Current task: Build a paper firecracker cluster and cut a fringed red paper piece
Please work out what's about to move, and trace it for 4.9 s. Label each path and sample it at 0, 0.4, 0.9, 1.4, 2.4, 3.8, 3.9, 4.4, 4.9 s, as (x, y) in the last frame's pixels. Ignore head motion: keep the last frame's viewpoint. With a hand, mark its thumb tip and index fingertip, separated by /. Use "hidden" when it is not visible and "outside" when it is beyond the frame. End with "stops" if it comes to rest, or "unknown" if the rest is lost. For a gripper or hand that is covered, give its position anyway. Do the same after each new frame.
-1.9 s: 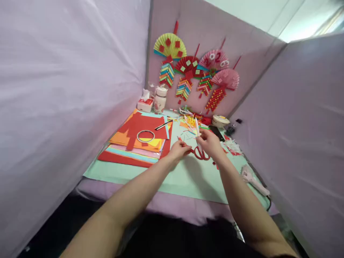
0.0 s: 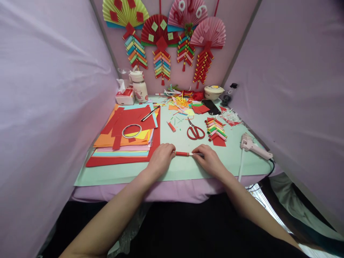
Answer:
red paper tube: (182, 154) (181, 154) (181, 150) (181, 158) (177, 138) (215, 144) (222, 142) (208, 139) (208, 135)
white rolling stick: (188, 154) (186, 154) (186, 150) (186, 158) (169, 134) (168, 142) stops
pink hot glue gun: (255, 148) (255, 148) (255, 148) (255, 148) (255, 148) (254, 144) (252, 144) (253, 139) (234, 138)
left hand: (174, 154)/(175, 153) (170, 153)/(173, 146) (169, 149)/(172, 144) (170, 159)/(171, 157) (172, 146)/(169, 142) (219, 147)/(217, 146) (226, 145)/(224, 144) (209, 139)/(209, 136) (209, 137)/(206, 134)
right hand: (194, 154)/(192, 155) (192, 154)/(192, 157) (191, 150)/(191, 152) (193, 158)/(191, 160) (185, 141)/(185, 142) (255, 146)/(255, 141) (255, 149)/(255, 142) (252, 143)/(250, 139) (232, 146)/(229, 153)

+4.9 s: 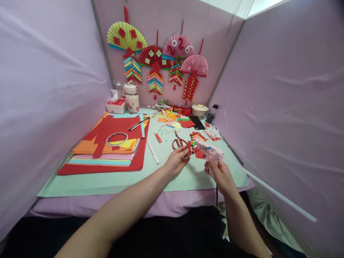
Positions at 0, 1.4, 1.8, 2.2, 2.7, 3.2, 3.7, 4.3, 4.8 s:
red paper tube: (189, 148) (189, 149) (188, 147) (188, 148) (189, 149) (190, 149) (190, 150) (194, 152) (207, 148)
pink hot glue gun: (211, 152) (207, 155) (205, 156) (206, 155) (208, 154) (219, 152) (226, 158) (231, 164) (231, 164)
left hand: (190, 150)/(188, 147) (189, 151)/(186, 149) (188, 150)/(185, 149) (187, 147)/(187, 149) (188, 148)/(189, 150) (189, 147)/(189, 150) (189, 150)/(188, 150) (194, 152)/(192, 151) (199, 161)/(199, 159)
right hand: (208, 160)/(207, 166) (207, 161)/(203, 166) (205, 162)/(202, 167) (206, 162)/(202, 167) (207, 161)/(203, 167) (216, 158)/(214, 160) (226, 161)/(228, 155) (197, 154)/(194, 152) (207, 151)/(208, 150)

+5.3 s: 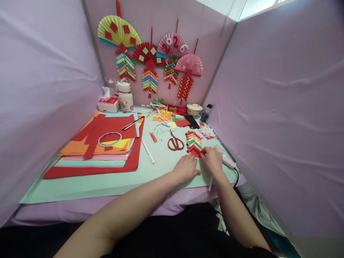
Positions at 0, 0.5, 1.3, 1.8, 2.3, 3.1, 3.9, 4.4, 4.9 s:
multicolored paper firecracker cluster: (194, 143) (194, 143) (194, 143) (194, 143) (194, 143) (194, 143) (194, 143) (206, 143) (215, 137)
left hand: (202, 172)/(198, 163) (202, 172)/(197, 162) (202, 172)/(197, 162) (202, 172)/(197, 163) (201, 172)/(196, 162) (201, 171)/(197, 162) (195, 162)/(196, 156) (195, 146)/(190, 138) (184, 141)/(181, 139)
right hand: (203, 153)/(203, 153) (202, 152)/(202, 154) (199, 150)/(197, 150) (200, 150)/(198, 150) (201, 150)/(199, 150) (200, 148)/(198, 150) (207, 145)/(206, 142) (202, 142)/(205, 138) (197, 143)/(202, 135)

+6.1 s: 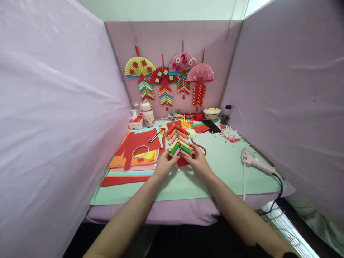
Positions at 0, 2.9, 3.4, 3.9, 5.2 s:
red paper tube: (187, 156) (199, 160) stops
pink hot glue gun: (256, 163) (256, 163) (252, 158) (245, 151) (250, 156)
multicolored paper firecracker cluster: (180, 143) (193, 153) (193, 153) (193, 153) (193, 150)
right hand: (184, 156)/(188, 145) (245, 162)/(238, 157) (257, 164)/(257, 160) (247, 153)/(249, 148) (196, 142)/(200, 137)

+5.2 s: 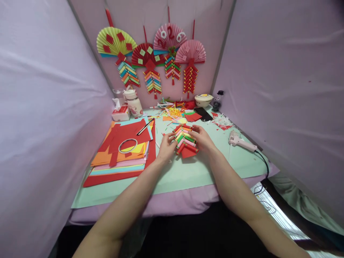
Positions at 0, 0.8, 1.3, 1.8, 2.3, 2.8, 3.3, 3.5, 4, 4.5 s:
red paper tube: (191, 148) (182, 142) (176, 138) (166, 132) (159, 128) (148, 119) (152, 117) (156, 119) (159, 119) (160, 119)
multicolored paper firecracker cluster: (185, 140) (175, 131) (165, 129) (154, 127) (147, 127) (139, 123) (141, 123) (145, 124) stops
red-handled scissors: (189, 139) (189, 139) (189, 139) (189, 139) (182, 142) (167, 149) (169, 154) stops
left hand: (178, 142)/(175, 135) (177, 139)/(174, 131) (169, 134)/(165, 131) (156, 130)/(154, 129) (149, 129)/(145, 129) (138, 126)/(137, 126) (140, 127)/(139, 125) (144, 128)/(142, 126) (147, 128)/(145, 127) (147, 128)/(145, 125)
right hand: (188, 132)/(191, 127) (182, 138)/(184, 125) (187, 131)/(187, 124) (190, 131)/(190, 129) (185, 143)/(187, 142) (169, 151)/(171, 146) (167, 152)/(172, 152) (168, 150)/(172, 152) stops

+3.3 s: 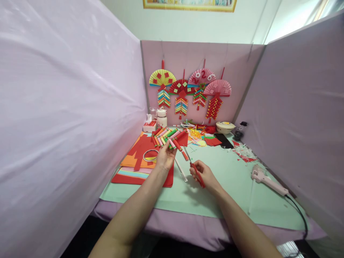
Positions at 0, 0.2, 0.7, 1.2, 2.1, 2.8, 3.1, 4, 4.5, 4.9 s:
red paper tube: (181, 135) (184, 136) (186, 137) (187, 137) (187, 137) (187, 138) (187, 137) (188, 138) (183, 137) (191, 153)
multicolored paper firecracker cluster: (169, 138) (172, 139) (173, 140) (174, 140) (174, 140) (174, 141) (175, 141) (176, 141) (170, 138) (182, 147)
red-handled scissors: (195, 169) (195, 169) (195, 169) (196, 169) (196, 170) (196, 168) (196, 168) (196, 168) (203, 182) (232, 185)
left hand: (169, 141)/(168, 139) (172, 142)/(171, 140) (174, 143)/(174, 141) (175, 143)/(174, 140) (175, 144)/(173, 141) (176, 144)/(174, 142) (176, 144)/(174, 142) (177, 144)/(175, 143) (172, 141)/(171, 140) (179, 149)/(178, 148)
right hand: (189, 168)/(193, 169) (190, 167)/(193, 169) (191, 166)/(194, 170) (192, 167)/(194, 170) (191, 167)/(195, 170) (191, 166)/(195, 170) (191, 166)/(195, 170) (191, 167)/(196, 170) (197, 182)/(203, 181) (226, 188)/(233, 189)

